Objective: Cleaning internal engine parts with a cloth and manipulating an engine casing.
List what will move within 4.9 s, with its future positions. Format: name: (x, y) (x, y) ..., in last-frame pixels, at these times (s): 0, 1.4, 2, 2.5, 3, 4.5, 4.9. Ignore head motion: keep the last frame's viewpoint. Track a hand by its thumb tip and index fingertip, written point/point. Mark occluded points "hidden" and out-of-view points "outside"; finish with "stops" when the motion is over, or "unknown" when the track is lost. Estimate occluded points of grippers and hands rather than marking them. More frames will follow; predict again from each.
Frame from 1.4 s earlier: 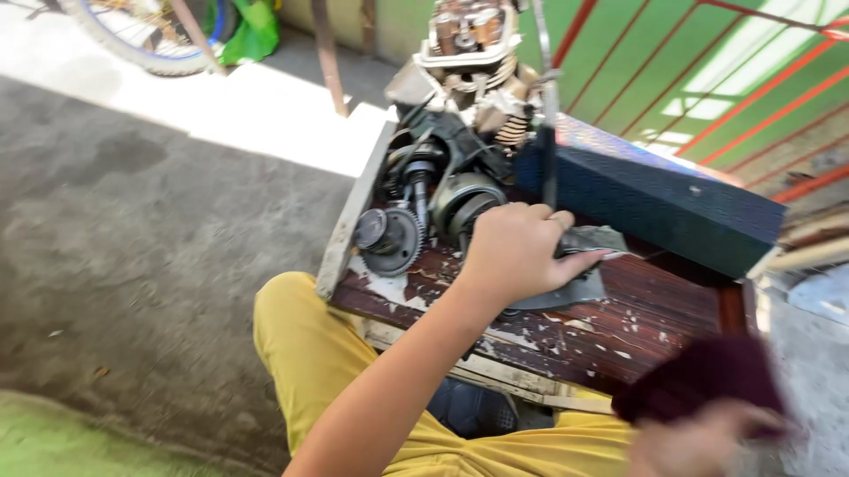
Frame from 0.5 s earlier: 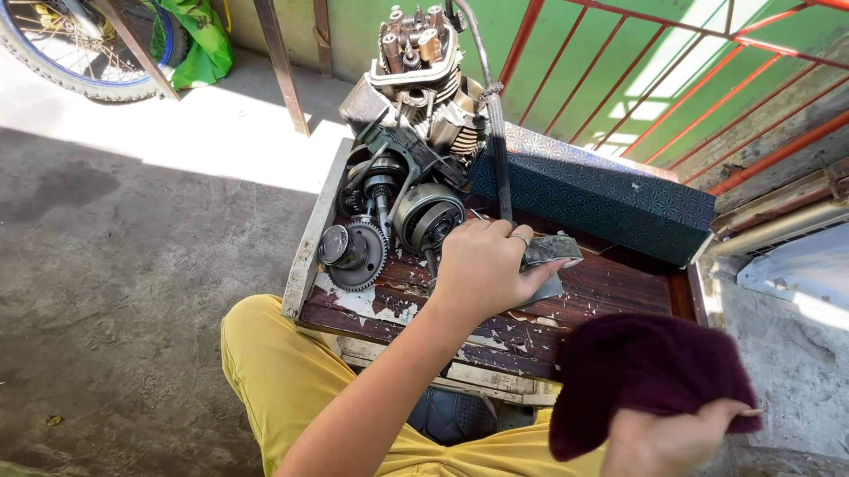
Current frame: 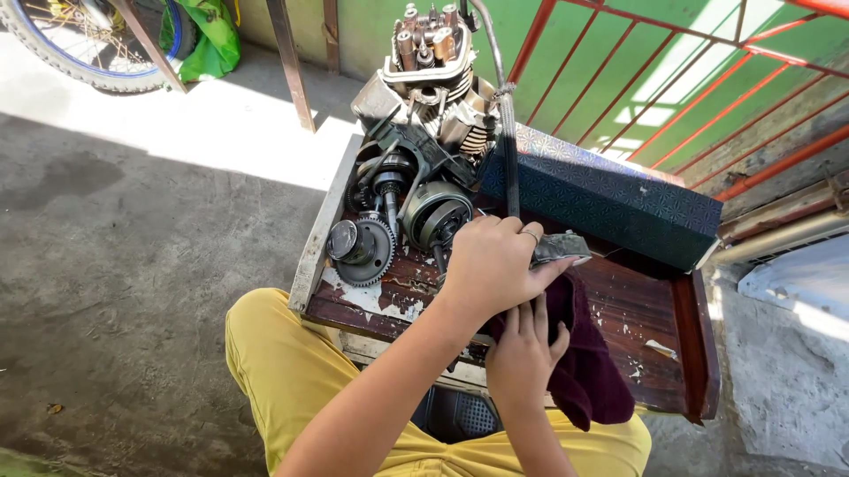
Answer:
maroon cloth: (581, 351) (566, 366) (566, 368) (563, 371) (544, 362) (512, 363) (499, 362)
grey metal engine casing cover: (537, 262) (550, 271) (558, 271) (554, 271) (527, 272) (512, 279) (480, 289)
left hand: (569, 256)/(525, 246) (579, 263)/(540, 239) (584, 260)/(541, 243) (577, 255)/(538, 237) (518, 264)/(497, 243) (491, 283)/(474, 253) (447, 307)/(425, 279)
right hand: (503, 339)/(514, 297) (475, 337)/(479, 311) (472, 343)/(476, 311) (461, 350)/(463, 320) (455, 351)/(461, 331) (467, 378)/(473, 343) (432, 392)/(439, 338)

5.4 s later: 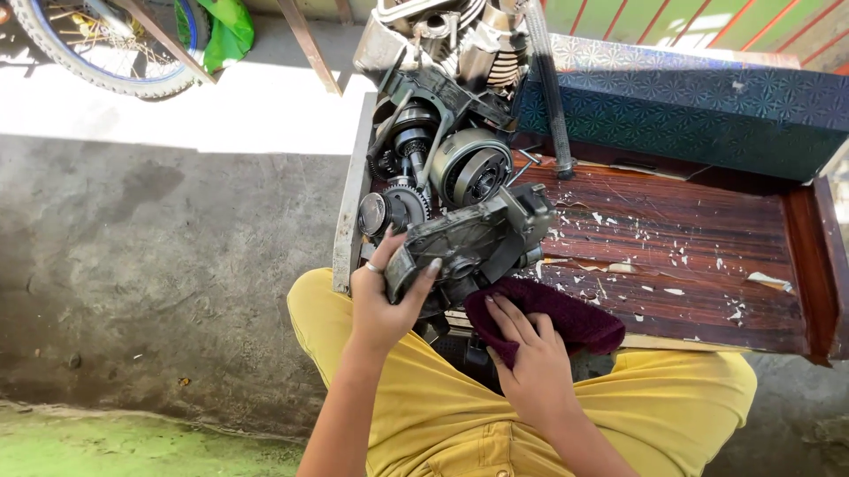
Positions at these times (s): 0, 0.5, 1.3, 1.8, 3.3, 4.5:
maroon cloth: (547, 313) (571, 347) (676, 298) (592, 285) (590, 295) (592, 300)
grey metal engine casing cover: (471, 248) (535, 244) (511, 208) (543, 208) (524, 211) (541, 219)
left hand: (433, 268)/(418, 245) (478, 247)/(480, 216) (486, 248)/(454, 208) (530, 242)/(508, 192) (480, 239)/(462, 202) (528, 253)/(500, 207)
right hand: (490, 352)/(489, 300) (630, 350)/(601, 331) (784, 311)/(759, 309) (502, 309)/(513, 274) (558, 320)/(557, 288) (547, 325)/(531, 288)

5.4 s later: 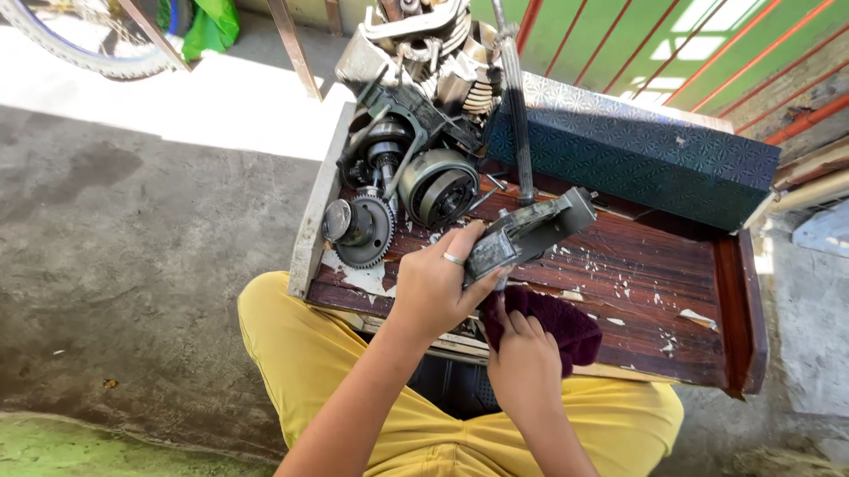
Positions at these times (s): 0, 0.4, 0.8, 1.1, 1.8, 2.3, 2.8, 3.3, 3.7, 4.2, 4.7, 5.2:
maroon cloth: (554, 326) (556, 325) (558, 328) (559, 322) (554, 336) (564, 320) (619, 334) (559, 320) (550, 316) (549, 312) (550, 318) (555, 310)
grey metal engine casing cover: (524, 238) (528, 239) (531, 238) (533, 242) (501, 233) (491, 225) stops
left hand: (496, 269)/(478, 221) (501, 270)/(481, 224) (511, 274)/(491, 228) (512, 278)/(493, 233) (456, 257)/(443, 224) (442, 257)/(431, 225) (442, 255)/(427, 227) stops
right hand: (490, 338)/(503, 301) (496, 328)/(509, 283) (481, 324)/(500, 291) (486, 321)/(499, 299) (519, 275)/(524, 266) (477, 302)/(509, 288) (742, 337)/(676, 329) (482, 306)/(511, 263) (493, 318)/(503, 277) (488, 318)/(497, 294) (516, 322)/(515, 306) (536, 301)/(526, 315)

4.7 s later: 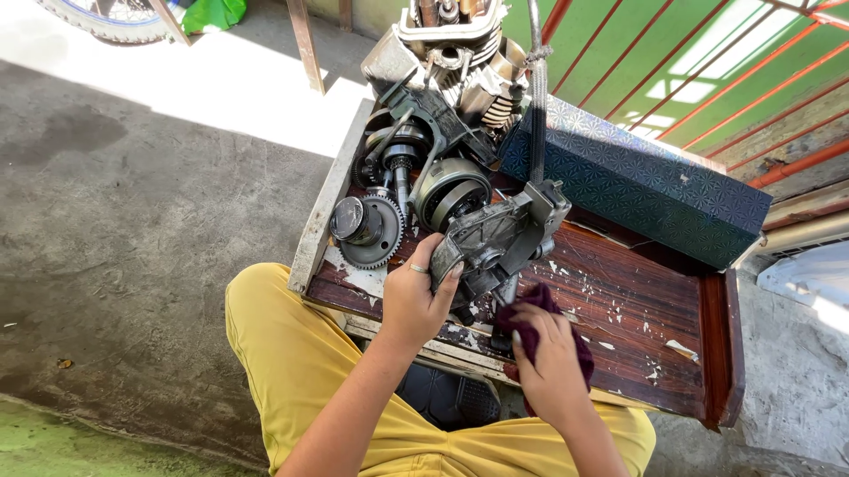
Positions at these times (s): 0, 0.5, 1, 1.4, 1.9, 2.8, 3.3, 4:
right hand: (514, 338)/(513, 322) (530, 319)/(518, 333) (614, 332)/(586, 320) (564, 335)/(542, 347) (548, 334)/(527, 327) (541, 349)/(527, 345) (548, 337)/(531, 360) (565, 331)/(533, 352)

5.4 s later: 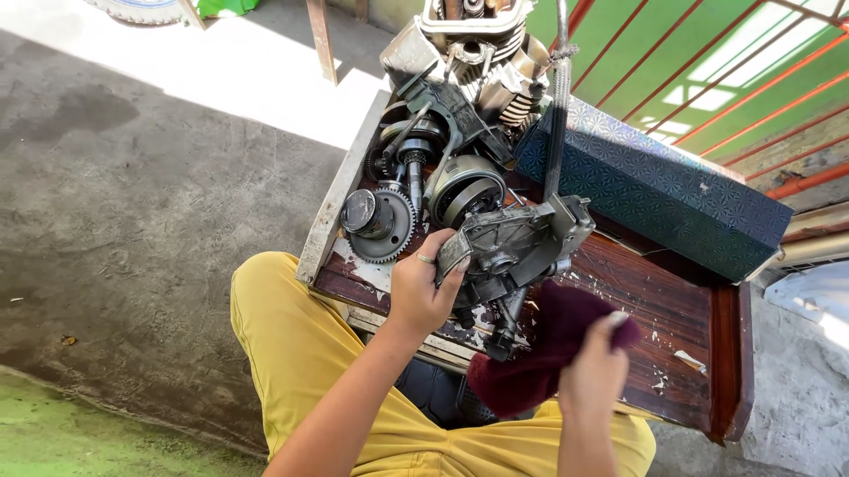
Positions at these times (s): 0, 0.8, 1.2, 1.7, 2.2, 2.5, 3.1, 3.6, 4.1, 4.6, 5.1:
maroon cloth: (554, 342) (537, 335) (540, 333) (538, 335) (544, 343) (550, 351) (536, 334) (529, 340) (528, 338) (592, 358) (637, 353)
right hand: (618, 313)/(576, 329) (523, 344)/(522, 353) (535, 337)/(538, 334) (540, 324)/(533, 325) (569, 363)/(554, 366) (578, 384)/(605, 341) (522, 354)/(537, 335) (533, 349)/(525, 302) (524, 336)/(536, 327) (698, 365)/(644, 318) (772, 384)/(721, 327)

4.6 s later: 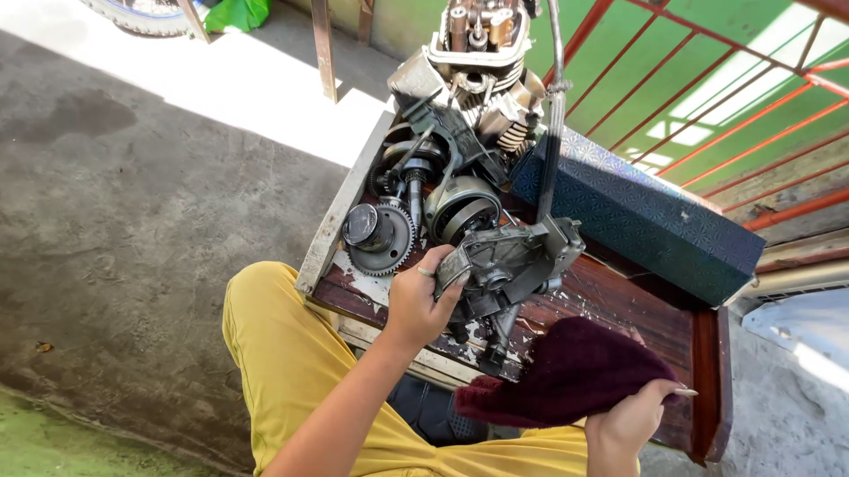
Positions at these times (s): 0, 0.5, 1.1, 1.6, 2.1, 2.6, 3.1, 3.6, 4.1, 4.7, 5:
maroon cloth: (584, 374) (627, 370) (561, 361) (565, 363) (561, 363) (573, 375) (556, 378) (570, 374) (558, 363) (561, 356) (553, 354)
left hand: (461, 281)/(455, 252) (464, 280)/(456, 253) (467, 285)/(461, 257) (467, 285)/(461, 257) (455, 282)/(453, 258) (455, 282)/(444, 256) (457, 281)/(451, 259) (448, 285)/(439, 262) (461, 282)/(456, 259) (466, 281)/(460, 253) (466, 280)/(458, 253)
right hand: (685, 383)/(634, 336) (754, 404)/(707, 348) (516, 348)/(522, 319) (519, 351)/(529, 322) (506, 363)/(522, 329) (508, 364)/(529, 336) (473, 371)/(505, 344) (650, 351)/(591, 353) (518, 351)/(537, 319) (528, 365)/(525, 327) (511, 361)/(513, 324)

